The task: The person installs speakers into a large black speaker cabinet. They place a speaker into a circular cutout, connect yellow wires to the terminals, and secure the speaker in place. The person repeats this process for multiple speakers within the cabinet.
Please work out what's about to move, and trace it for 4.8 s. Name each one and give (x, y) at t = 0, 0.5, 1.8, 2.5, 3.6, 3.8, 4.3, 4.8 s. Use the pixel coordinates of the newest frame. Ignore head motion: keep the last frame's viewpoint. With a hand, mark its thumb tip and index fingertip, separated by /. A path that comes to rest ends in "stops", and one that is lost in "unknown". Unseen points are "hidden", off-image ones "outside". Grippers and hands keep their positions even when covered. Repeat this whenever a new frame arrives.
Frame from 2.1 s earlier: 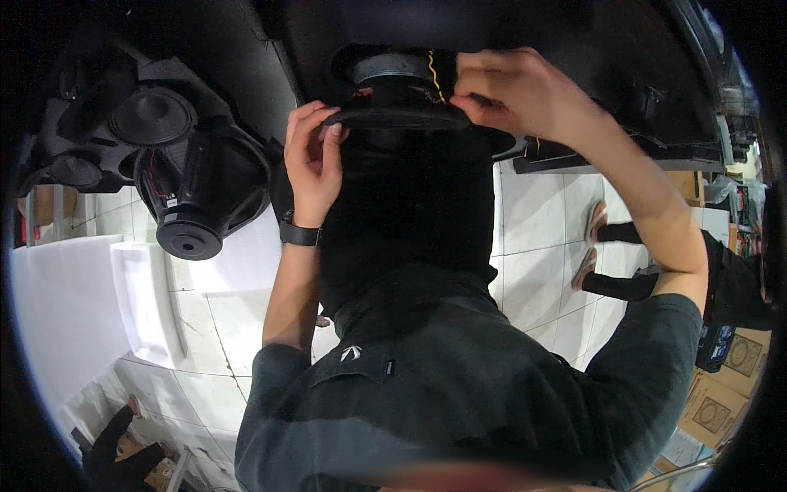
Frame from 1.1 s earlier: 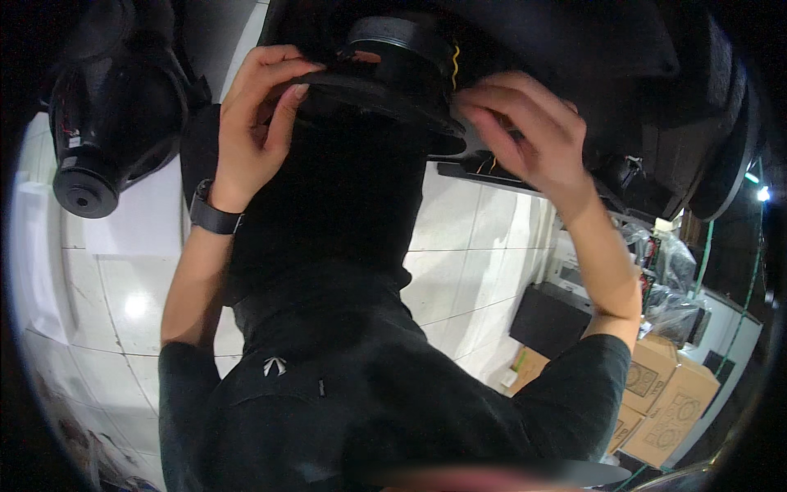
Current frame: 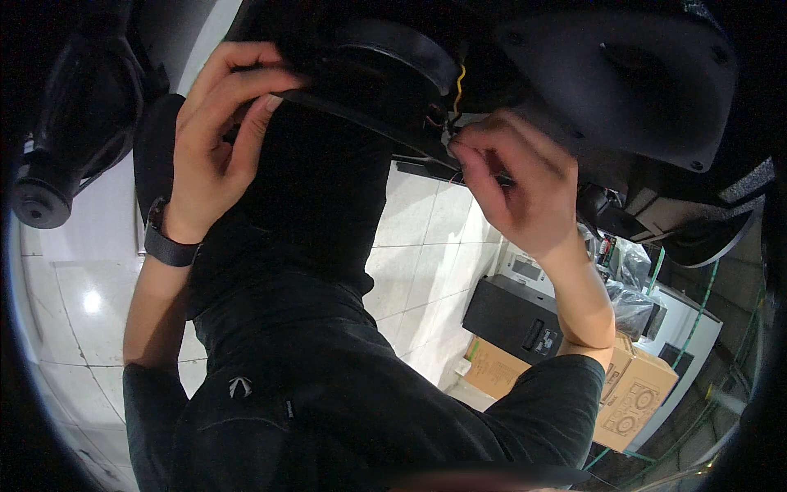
right hand: (456, 158)/(462, 147) (459, 154)/(467, 140) (454, 141)/(455, 141) (460, 145)/(460, 134) (462, 138)/(463, 133) (458, 140)/(456, 130) (458, 150)/(457, 142) (451, 154)/(444, 144)

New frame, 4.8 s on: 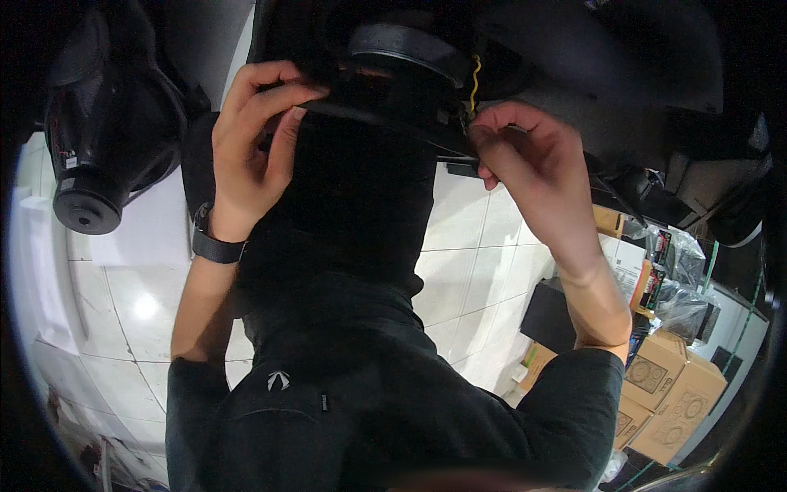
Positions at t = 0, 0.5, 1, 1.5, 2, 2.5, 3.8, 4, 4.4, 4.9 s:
round black speaker driver with silver magnet: (396, 90) (383, 91) (386, 85) (388, 83) (386, 82) (394, 81) (390, 79) (383, 77) (370, 76) (353, 73)
yellow and black twisted wire: (475, 81) (493, 86) (491, 85) (509, 93) (521, 97) (501, 78) (516, 84) stops
left hand: (294, 106)/(314, 90) (289, 107)/(297, 90) (293, 100)/(299, 80) (295, 98)/(303, 76) (294, 97)/(298, 74) (295, 103)/(303, 75) (293, 101)/(300, 80) (292, 102)/(295, 74) (281, 105)/(278, 75) (273, 106)/(262, 74)
right hand: (476, 143)/(469, 134) (462, 134)/(460, 130) (459, 118)/(455, 115) (480, 125)/(445, 120) (473, 129)/(449, 131) (460, 114)/(449, 123) (484, 120)/(474, 109) (483, 147)/(475, 129) (449, 144)/(408, 118) (437, 103)/(352, 76)

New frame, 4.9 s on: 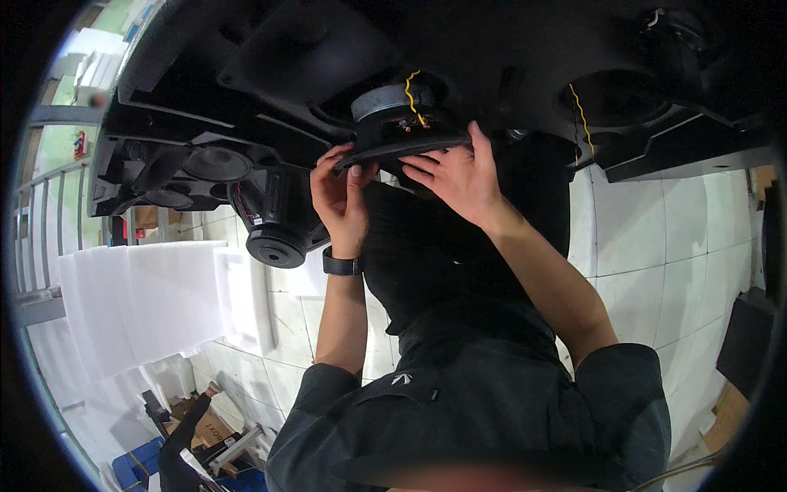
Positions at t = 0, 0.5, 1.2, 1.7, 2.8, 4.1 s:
round black speaker driver with silver magnet: (398, 129) (394, 135) (399, 133) (395, 128) (390, 129) (377, 134)
left hand: (356, 169)/(338, 154) (363, 174)/(338, 157) (363, 176)/(342, 142) (353, 175)/(340, 152) (348, 172)/(332, 154) (342, 175)/(339, 172)
right hand: (473, 119)/(414, 129) (467, 132)/(426, 135) (454, 142)/(448, 123) (420, 123)/(433, 115) (427, 112)/(440, 115) (426, 117)/(428, 111)

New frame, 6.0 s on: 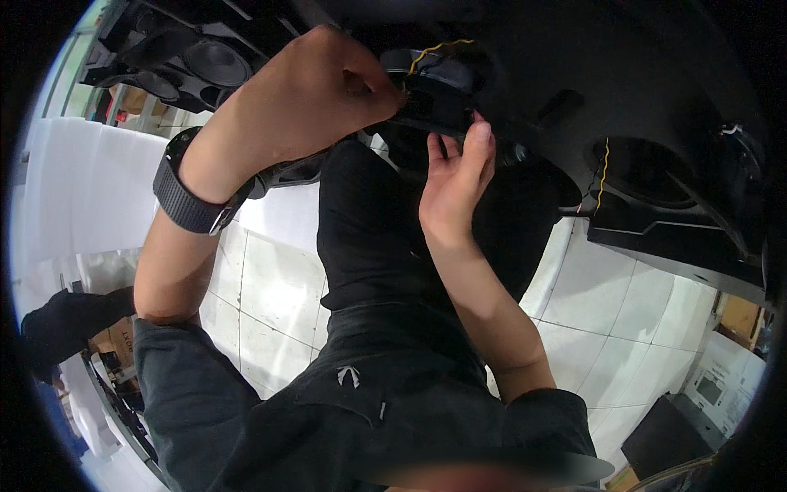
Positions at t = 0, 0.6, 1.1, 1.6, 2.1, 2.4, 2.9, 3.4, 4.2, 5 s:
round black speaker driver with silver magnet: (428, 98) (410, 95) (413, 84) (414, 78) (412, 73) (413, 60) (423, 72) (383, 78) stops
yellow and black twisted wire: (424, 53) (435, 36) (435, 36) (435, 36) (435, 36) hidden hidden hidden hidden hidden
left hand: (391, 98)/(384, 90) (345, 80)/(348, 76) (347, 75)/(348, 51) (355, 65)/(343, 42) (345, 82)/(332, 58) (347, 73)/(332, 47) (364, 82)/(349, 55) (340, 42)/(314, 12) (327, 24)/(314, 7) (316, 26)/(305, 2)
right hand: (478, 126)/(473, 113) (475, 117)/(470, 112) (492, 88)/(475, 99) (472, 82)/(471, 108) (463, 86)/(469, 105) (470, 78)/(485, 94) (480, 102)/(488, 113) (454, 122)/(513, 94) (403, 63)/(420, 37) (400, 75)/(419, 54)

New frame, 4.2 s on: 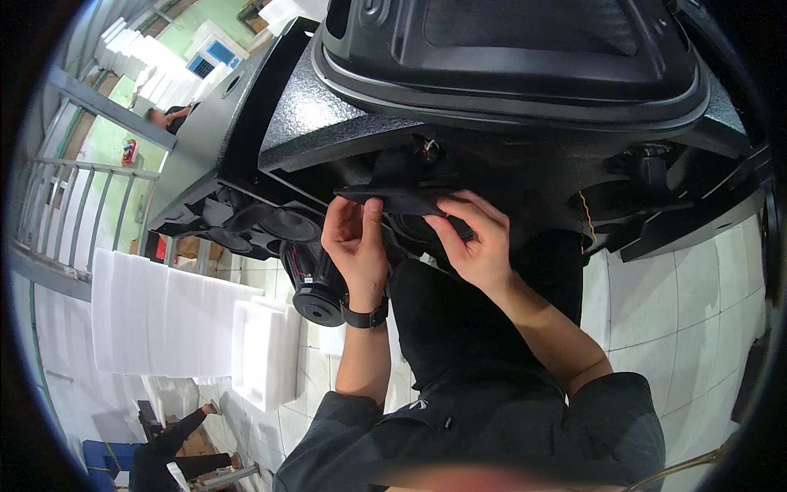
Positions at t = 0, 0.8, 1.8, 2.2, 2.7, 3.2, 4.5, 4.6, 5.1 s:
black square horn tweeter: (396, 191) (397, 198) (422, 188) (457, 180) (456, 160) (479, 157) (484, 169) (482, 166) (460, 168)
black square horn tweeter: (211, 215) (211, 215) (211, 215) (211, 215) (211, 215) (234, 225) (245, 213) (243, 213) (244, 198)
left hand: (376, 200)/(363, 189) (371, 205)/(356, 187) (422, 208)/(421, 181) (410, 196)/(396, 172) (268, 244)/(254, 241) (259, 220)/(242, 219) (251, 215)/(246, 215) (246, 215)/(244, 214) (246, 200)/(245, 198)
right hand: (431, 218)/(434, 200) (431, 224)/(438, 210) (439, 222)/(445, 197) (464, 205)/(472, 180) (503, 183)/(505, 153) (515, 180)/(526, 167) (525, 192)/(529, 170) (523, 191)/(527, 172) (506, 193)/(510, 178)

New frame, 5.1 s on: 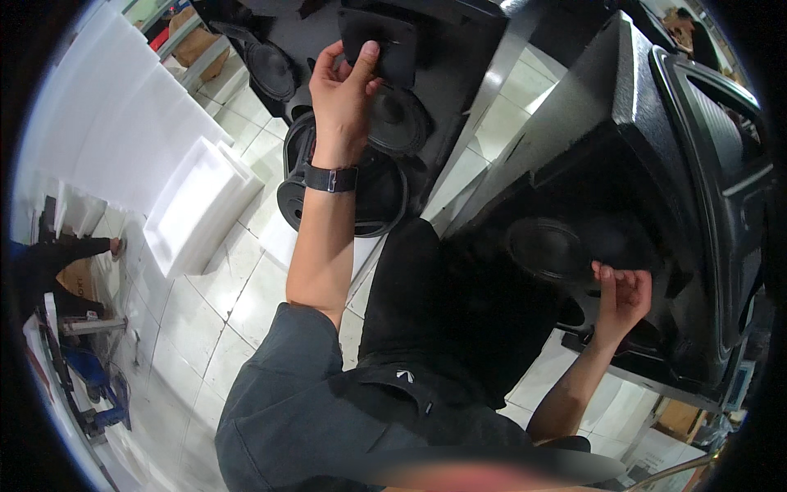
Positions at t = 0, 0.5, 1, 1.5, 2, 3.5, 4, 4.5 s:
black square horn tweeter: (379, 44) (323, 37) (396, 48) stops
left hand: (372, 47)/(359, 43) (340, 48)/(311, 42) (389, 120)/(346, 91) (405, 298)/(397, 278) (429, 335)/(428, 321) (590, 317)/(588, 313) (582, 314)/(582, 311) (583, 318)/(583, 313)
right hand: (604, 272)/(618, 269) (605, 309)/(634, 295) (603, 489)/(611, 468) (563, 389)/(570, 385) (568, 377)/(571, 372) (581, 317)/(577, 314) (577, 324)/(571, 316) (573, 320)/(570, 323)

